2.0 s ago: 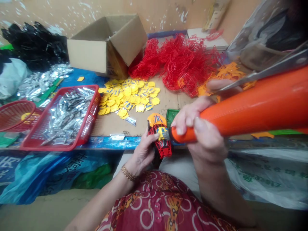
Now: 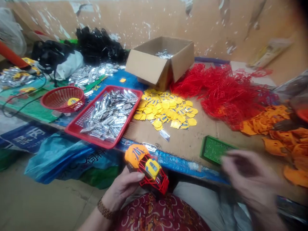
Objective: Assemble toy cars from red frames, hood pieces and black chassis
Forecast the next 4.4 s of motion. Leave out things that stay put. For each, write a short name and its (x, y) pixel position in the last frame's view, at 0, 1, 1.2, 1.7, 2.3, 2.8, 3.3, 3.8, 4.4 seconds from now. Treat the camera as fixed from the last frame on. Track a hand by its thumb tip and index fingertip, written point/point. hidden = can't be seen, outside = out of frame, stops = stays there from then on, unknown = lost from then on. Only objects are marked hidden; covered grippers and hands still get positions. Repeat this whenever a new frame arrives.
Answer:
orange and red toy car: (147, 167) (145, 166) (139, 164) (137, 167) (148, 190) (156, 191) (154, 191) (152, 188) (156, 172)
silver side panel: (165, 135) (165, 135) (165, 135) (163, 140) (172, 164) (168, 184) (166, 186) (165, 191) (169, 178)
left hand: (144, 173)/(147, 150) (143, 168)/(141, 147) (138, 167)/(137, 147) (133, 181)/(139, 147) (137, 199)/(161, 165) (155, 189)/(158, 179) (155, 199)/(157, 179) (160, 203)/(158, 177) (163, 181)/(158, 164)

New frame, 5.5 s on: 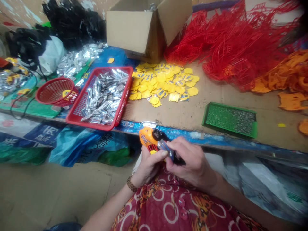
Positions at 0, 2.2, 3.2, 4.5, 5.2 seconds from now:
orange and red toy car: (156, 144) (162, 148) (184, 145) (182, 143) (194, 135)
silver side panel: (166, 149) (164, 156) (187, 149) (185, 146) (198, 137)
left hand: (167, 151)/(164, 142) (164, 157)/(168, 139) (186, 147)/(187, 131) (186, 144)/(181, 127) (201, 136)/(195, 133)

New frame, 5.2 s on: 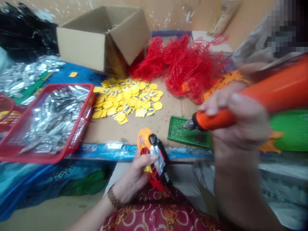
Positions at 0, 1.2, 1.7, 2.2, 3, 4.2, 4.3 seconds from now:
orange and red toy car: (153, 158) (154, 165) (154, 164) (147, 159) stops
orange electric screwdriver: (265, 98) hidden hidden (301, 102) (274, 84) (270, 83) (271, 82)
silver side panel: (157, 159) (159, 164) (159, 164) (148, 159) (149, 159) stops
left hand: (157, 159)/(156, 153) (160, 162)/(160, 147) (160, 162)/(159, 152) (148, 158)/(151, 148) (147, 157)/(151, 153) stops

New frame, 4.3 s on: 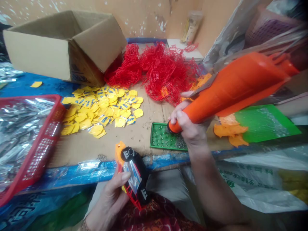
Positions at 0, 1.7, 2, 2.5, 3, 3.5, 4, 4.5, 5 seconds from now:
orange electric screwdriver: (231, 89) (230, 93) (228, 94) (231, 93) (233, 137) hidden hidden hidden hidden
left hand: (129, 173)/(134, 168) (131, 171)/(135, 164) (130, 171)/(136, 164) (131, 170)/(132, 165) (134, 171)/(134, 165) (134, 174)/(134, 153) (136, 173)/(135, 154) (136, 174)/(135, 163) (124, 171)/(125, 164)
right hand: (176, 110)/(183, 103) (171, 117)/(181, 103) (171, 117)/(181, 111) (174, 114)/(183, 102) (210, 129)/(215, 142) unknown

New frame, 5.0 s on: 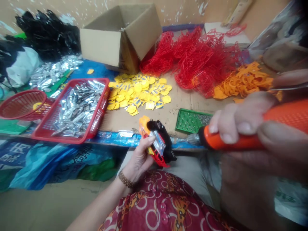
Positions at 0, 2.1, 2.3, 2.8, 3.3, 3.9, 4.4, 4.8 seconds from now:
orange and red toy car: (156, 141) (169, 133) (168, 137) (178, 132) (173, 132) (164, 127) (155, 141) (121, 147)
orange electric screwdriver: (274, 124) hidden (243, 123) (235, 117) (263, 83) (281, 24) stops
silver side panel: (158, 142) (180, 144) (176, 139) hidden hidden hidden hidden hidden
left hand: (156, 138)/(154, 135) (185, 132)/(178, 122) (176, 125)/(170, 124) (187, 137)/(181, 122) (179, 131)/(174, 121) (171, 130)/(165, 121) (159, 144)/(142, 120) (117, 142)/(120, 132)

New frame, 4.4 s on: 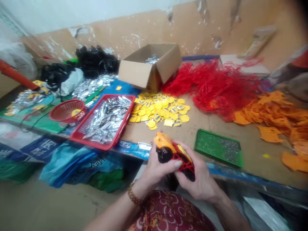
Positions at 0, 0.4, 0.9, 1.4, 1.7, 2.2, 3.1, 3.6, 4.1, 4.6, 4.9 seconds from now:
orange and red toy car: (174, 156) (140, 158) (133, 166) (134, 168) (144, 160) (159, 159) (144, 163) (136, 180) (137, 174) (143, 176) (143, 177)
silver side panel: (145, 146) (145, 146) (145, 146) (145, 146) (145, 146) (145, 146) (145, 146) (145, 146) (146, 143) (159, 141) (167, 140)
silver side panel: hidden hidden hidden (116, 120) (152, 125) (175, 139) (152, 137) hidden hidden hidden hidden
left hand: (179, 160)/(162, 134) (138, 153)/(138, 143) (128, 166)/(133, 154) (127, 163)/(132, 152) (141, 154)/(143, 145) (158, 153)/(157, 141) (141, 156)/(144, 147) (130, 183)/(143, 162) (134, 174)/(141, 161) (141, 175)/(145, 160) (141, 177)/(147, 159)
right hand: (174, 165)/(173, 141) (152, 152)/(150, 133) (111, 129)/(106, 129) (112, 121)/(111, 116) (150, 124)/(151, 117) (172, 139)/(171, 130) (147, 134)/(152, 129) (138, 131)/(138, 126) (147, 145)/(146, 148) (168, 142)/(171, 140) (174, 142)/(172, 135)

